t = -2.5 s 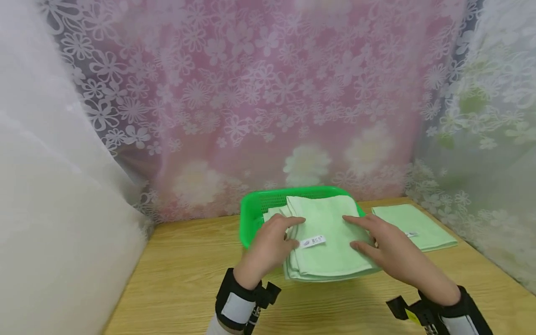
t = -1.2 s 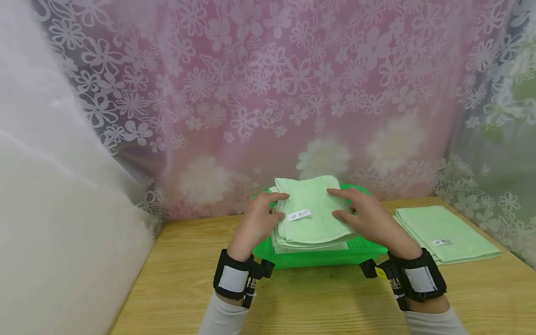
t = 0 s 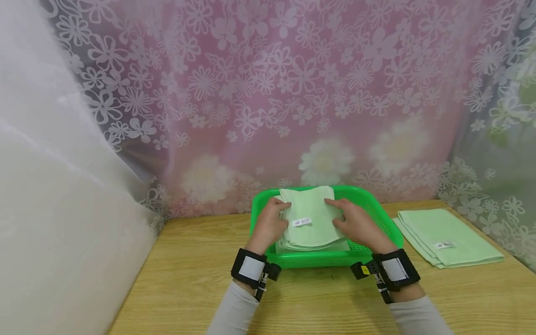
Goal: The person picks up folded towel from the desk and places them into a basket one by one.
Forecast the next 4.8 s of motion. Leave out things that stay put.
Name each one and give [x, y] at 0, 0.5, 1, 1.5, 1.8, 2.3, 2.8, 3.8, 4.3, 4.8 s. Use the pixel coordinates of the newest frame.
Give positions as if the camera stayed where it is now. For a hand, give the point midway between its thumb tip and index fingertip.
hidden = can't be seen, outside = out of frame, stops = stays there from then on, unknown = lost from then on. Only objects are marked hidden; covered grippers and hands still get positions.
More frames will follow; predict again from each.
left hand: [292, 212] [289, 219] [287, 223] [286, 226] [287, 234] [293, 228] [306, 242] [307, 241] [307, 241] [307, 232]
right hand: [333, 210] [330, 218] [330, 220] [336, 224] [337, 226] [335, 228] [327, 236] [326, 238] [326, 238] [322, 228]

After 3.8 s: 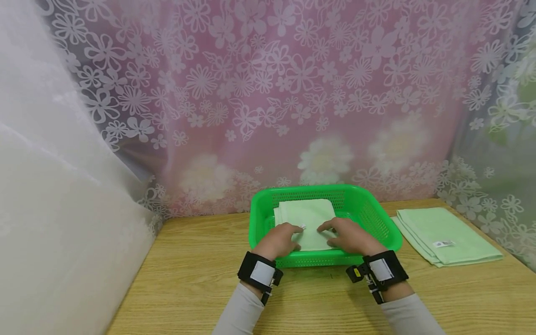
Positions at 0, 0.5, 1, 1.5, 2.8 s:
left hand: [306, 241] [306, 240] [305, 232] [298, 205] [355, 213]
right hand: [325, 237] [325, 237] [321, 227] [320, 211] [390, 194]

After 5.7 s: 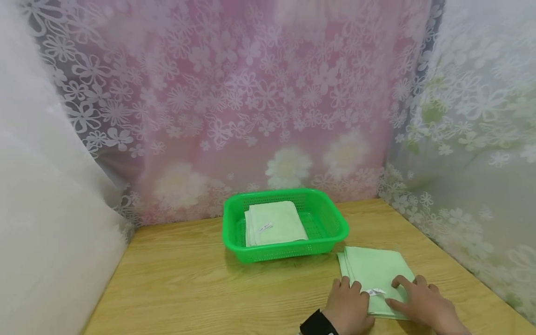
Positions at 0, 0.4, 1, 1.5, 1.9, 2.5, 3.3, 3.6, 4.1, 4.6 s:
folded light green towel: [379, 279] [343, 299] [284, 303] [284, 302] [282, 301] [283, 301] [283, 302] [284, 301] [283, 301] [289, 295]
left hand: [371, 313] outside [276, 331] [277, 318] [273, 311] [264, 306] [272, 306] [271, 307] [271, 308] [275, 302]
right hand: [390, 294] [358, 317] [300, 324] [302, 312] [302, 308] [304, 303] [304, 304] [304, 305] [303, 304] [306, 298]

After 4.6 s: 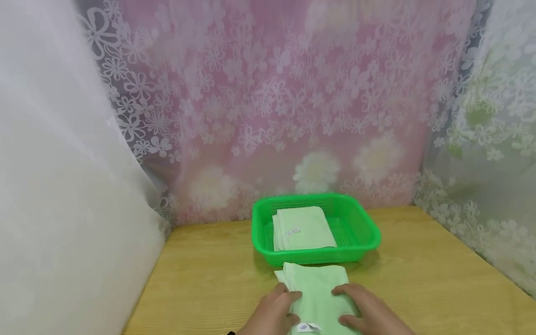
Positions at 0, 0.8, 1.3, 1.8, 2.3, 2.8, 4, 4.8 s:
folded light green towel: [318, 302] [324, 257] [315, 244] [313, 230] [309, 219] [304, 212] [303, 225] [302, 224]
left hand: [304, 308] [306, 250] [296, 239] [294, 223] [293, 215] [289, 209] [292, 227] [304, 233]
right hand: [336, 306] [340, 255] [330, 238] [329, 224] [325, 214] [320, 206] [320, 222] [314, 229]

